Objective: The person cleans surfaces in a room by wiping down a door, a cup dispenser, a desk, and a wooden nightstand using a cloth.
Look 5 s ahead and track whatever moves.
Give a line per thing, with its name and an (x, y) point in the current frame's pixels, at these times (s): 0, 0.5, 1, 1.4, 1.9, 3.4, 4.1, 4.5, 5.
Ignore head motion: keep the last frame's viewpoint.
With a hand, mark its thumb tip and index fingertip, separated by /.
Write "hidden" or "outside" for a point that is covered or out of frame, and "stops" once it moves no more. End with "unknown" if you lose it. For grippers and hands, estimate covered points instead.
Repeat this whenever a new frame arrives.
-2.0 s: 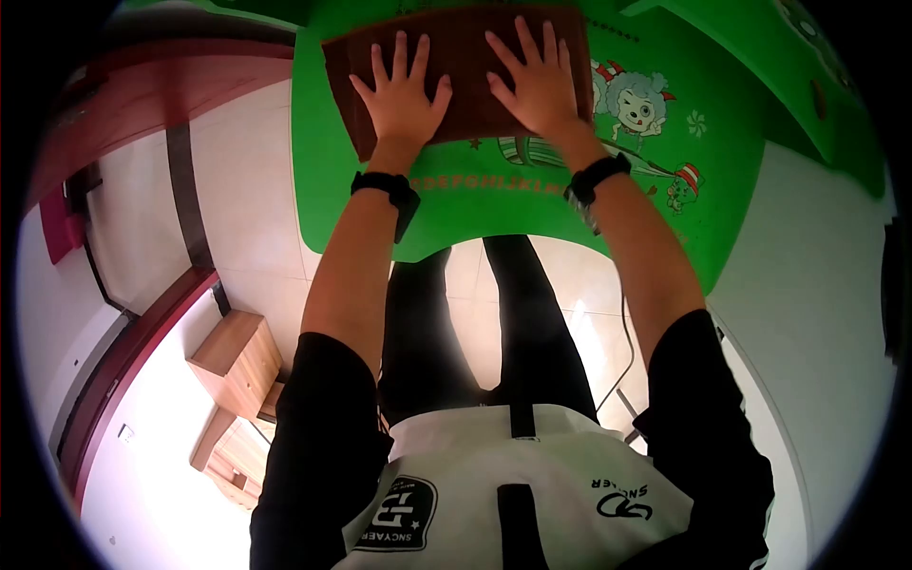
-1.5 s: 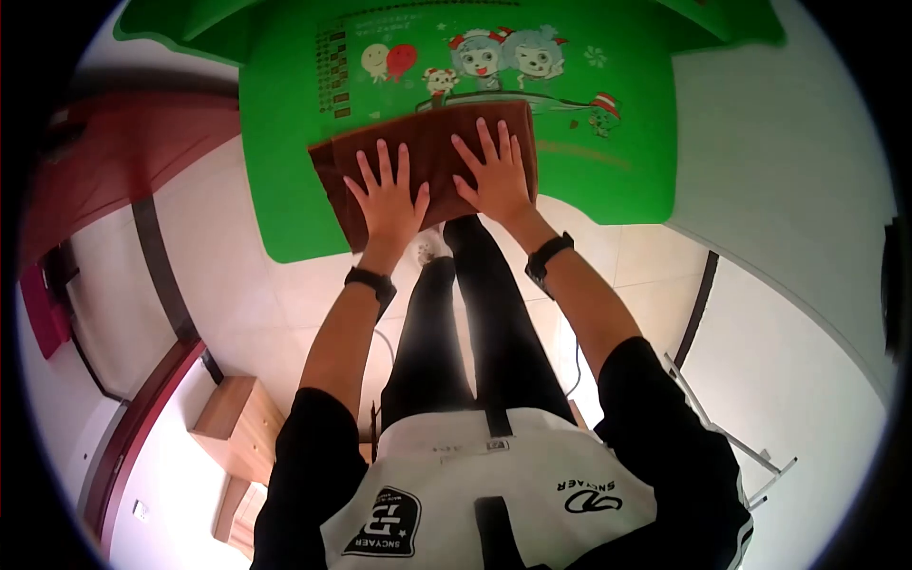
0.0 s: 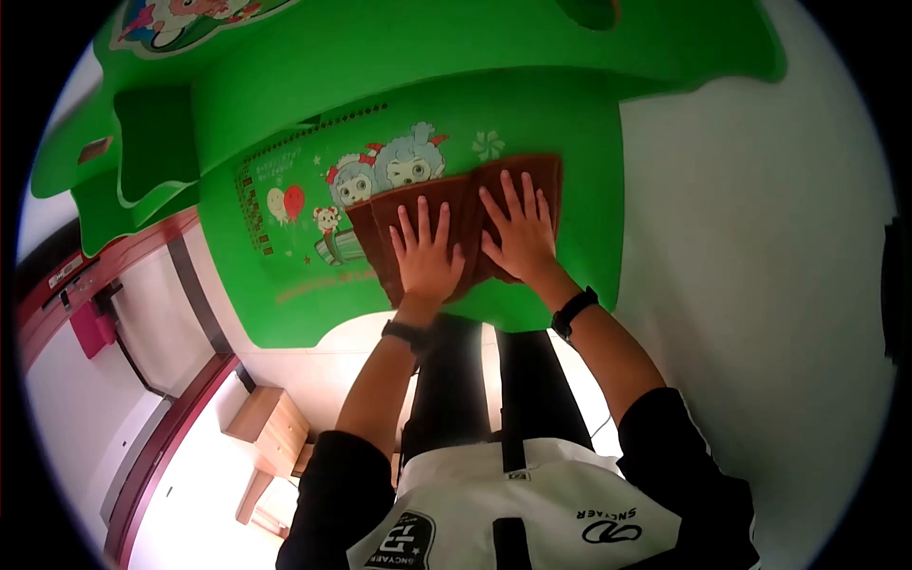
brown cloth: (463, 225) (457, 207) (455, 231) (442, 201) (433, 223) (378, 263) (279, 307) (276, 310) (223, 371)
left hand: (451, 240)/(436, 200) (451, 224)/(452, 185) (447, 249)/(446, 207) (427, 204)/(410, 165) (425, 239)/(427, 197) (371, 284)/(369, 253) (284, 328)/(268, 301) (281, 328)/(266, 304) (224, 385)/(217, 375)
right hand: (486, 228)/(484, 184) (479, 215)/(471, 174) (479, 235)/(471, 193) (472, 201)/(473, 158) (458, 242)/(452, 199) (408, 277)/(383, 245) (287, 313)/(275, 282) (286, 307)/(271, 284) (234, 371)/(226, 356)

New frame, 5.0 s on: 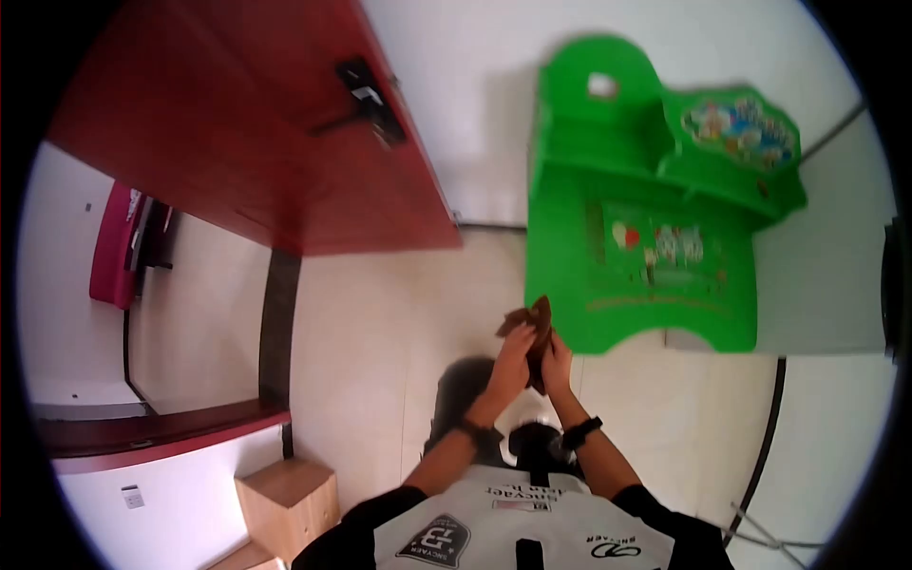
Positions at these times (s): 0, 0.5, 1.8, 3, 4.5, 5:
brown cloth: (532, 335) (291, 30) (236, 16) (125, 62) (143, 125) (152, 44)
left hand: (523, 351)/(534, 331) (260, 70)/(275, 34) (218, 34)/(204, 15) (127, 74)/(111, 60) (153, 137)/(140, 134) (163, 63)/(145, 48)
right hand: (548, 337)/(544, 320) (333, 32)/(336, 9) (245, 27)/(245, 16) (135, 53)/(119, 37) (145, 137)/(132, 130) (154, 49)/(137, 37)

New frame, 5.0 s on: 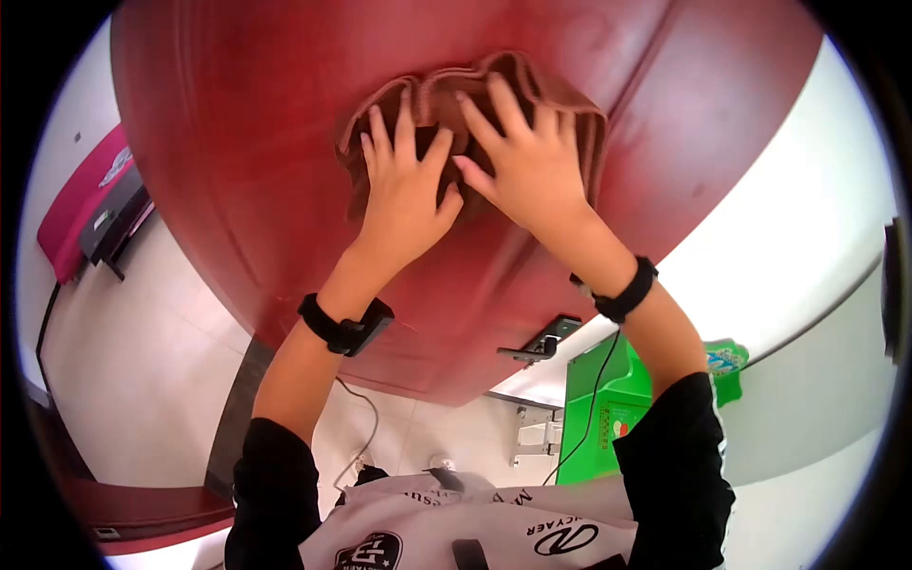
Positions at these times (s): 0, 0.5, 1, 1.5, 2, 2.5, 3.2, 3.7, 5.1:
brown cloth: (470, 142) (563, 216) (572, 258) (551, 284) (519, 234) (404, 186) (270, 183) (276, 225) (429, 269)
left hand: (449, 183)/(448, 124) (534, 250)/(553, 210) (559, 277)/(571, 246) (541, 294)/(557, 264) (502, 230)/(506, 186) (382, 170)/(371, 131) (252, 179)/(249, 157) (270, 219)/(254, 191) (443, 301)/(443, 270)
right hand: (468, 155)/(466, 99) (571, 235)/(584, 195) (584, 283)/(598, 246) (553, 302)/(569, 272) (514, 278)/(522, 227) (416, 206)/(422, 167) (269, 191)/(263, 161) (290, 234)/(282, 210) (445, 291)/(452, 268)

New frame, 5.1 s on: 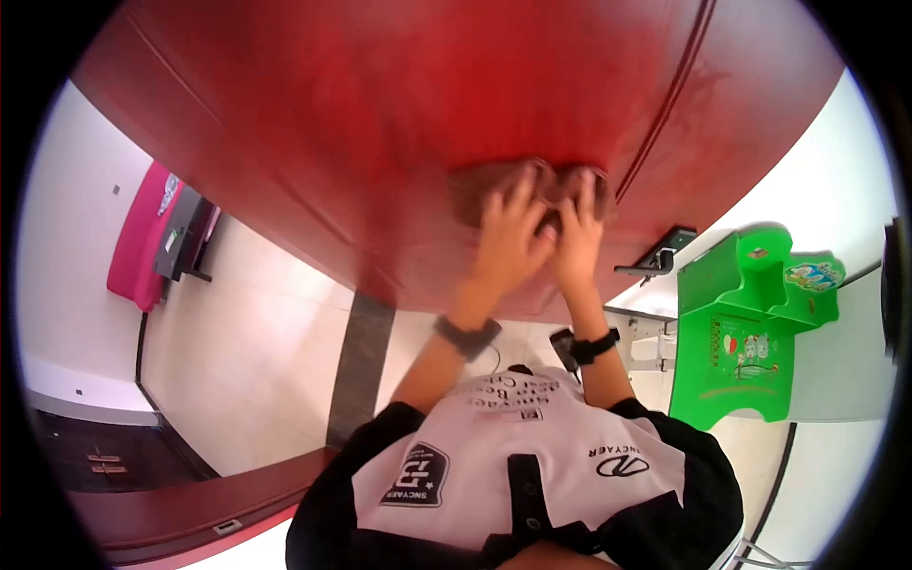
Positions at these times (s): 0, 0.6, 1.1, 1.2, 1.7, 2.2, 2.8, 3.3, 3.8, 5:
brown cloth: (533, 197) (663, 173) (421, 142) (426, 143) outside (649, 84) outside (253, 26) (239, 98) (740, 7)
left hand: (555, 230)/(549, 195) (662, 202)/(665, 144) (417, 165)/(382, 135) (418, 170)/(383, 140) (624, 25)/outside (629, 135)/(647, 85) (334, 5)/outside (237, 33)/(189, 17) (245, 141)/(227, 131) (741, 24)/outside
right hand: (553, 217)/(556, 191) (673, 191)/(705, 165) (400, 174)/(387, 147) (402, 177)/(386, 151) (652, 1)/outside (678, 121)/(693, 77) (411, 5)/outside (271, 31)/outside (238, 115)/(204, 108) unknown

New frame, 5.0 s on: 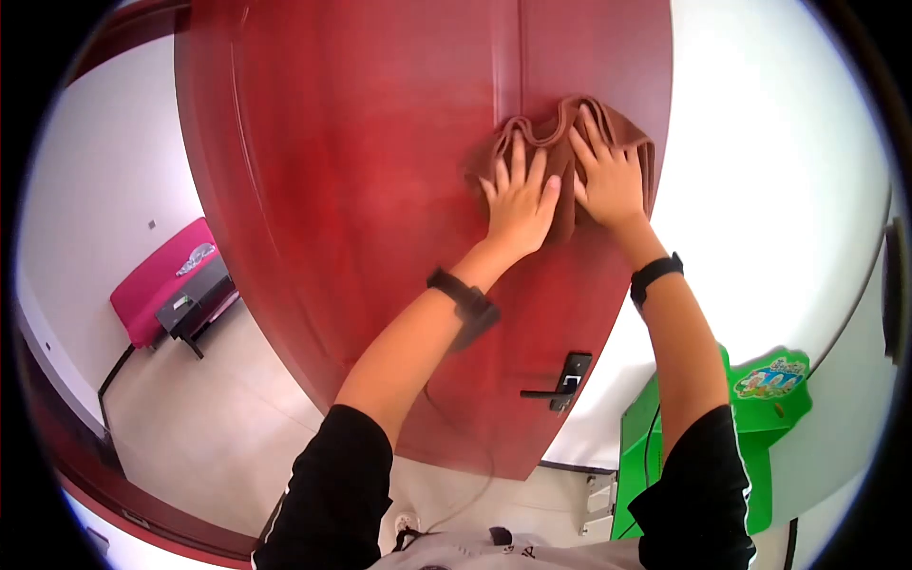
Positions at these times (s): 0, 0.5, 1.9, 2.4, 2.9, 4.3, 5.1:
brown cloth: (560, 168) (561, 210) (428, 179) (401, 191) (356, 208) (311, 227) (343, 227)
left hand: (554, 181)/(542, 147) (526, 227)/(533, 187) (408, 233)/(385, 196) (394, 244)/(369, 212) (355, 257)/(331, 231) (312, 250)/(295, 240) (328, 225)/(322, 198)
right hand: (571, 166)/(570, 123) (591, 221)/(582, 184) (441, 158)/(405, 144) (406, 167)/(376, 160) (351, 192)/(329, 185) (309, 214)/(287, 209) (379, 223)/(360, 195)

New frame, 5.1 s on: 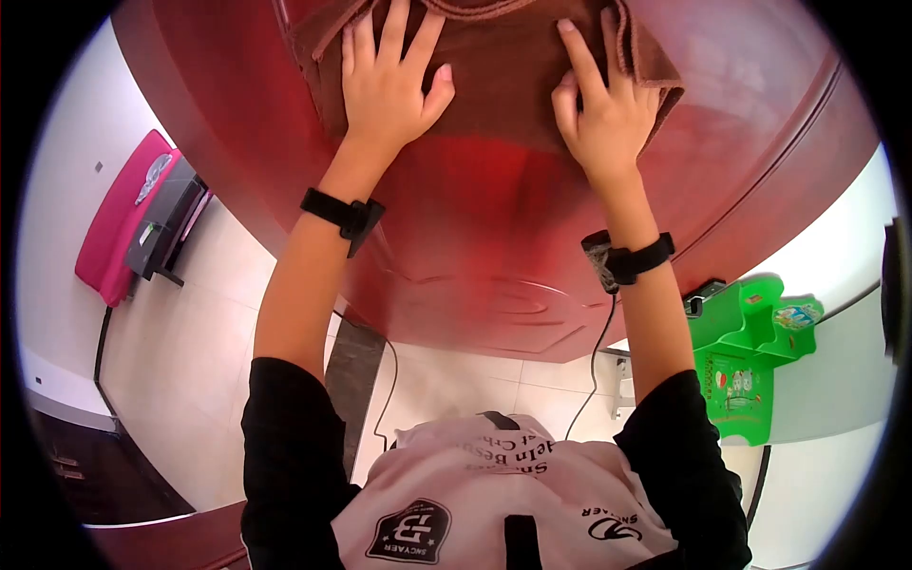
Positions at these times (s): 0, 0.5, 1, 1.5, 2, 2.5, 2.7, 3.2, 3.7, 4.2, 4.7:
brown cloth: (492, 71) (479, 133) (461, 220) (507, 230) (637, 107) (605, 237) (591, 259) (534, 216) (570, 194) (718, 216) (718, 263)
left hand: (443, 64)/(429, 11) (439, 130)/(429, 89) (433, 222)/(426, 207) (466, 235)/(478, 221) (606, 92)/(639, 38) (572, 240)/(596, 216) (549, 263)/(575, 248) (484, 223)/(497, 184) (561, 226)/(549, 185) (722, 234)/(733, 198) (701, 263)/(714, 252)
right hand: (578, 78)/(568, 19) (547, 138)/(533, 98) (505, 219)/(490, 202) (556, 254)/(532, 227) (710, 155)/(726, 113) (630, 248)/(663, 224) (602, 273)/(634, 250) (554, 232)/(592, 202) (575, 214)/(590, 165) (721, 228)/(740, 205) (734, 267)/(750, 255)

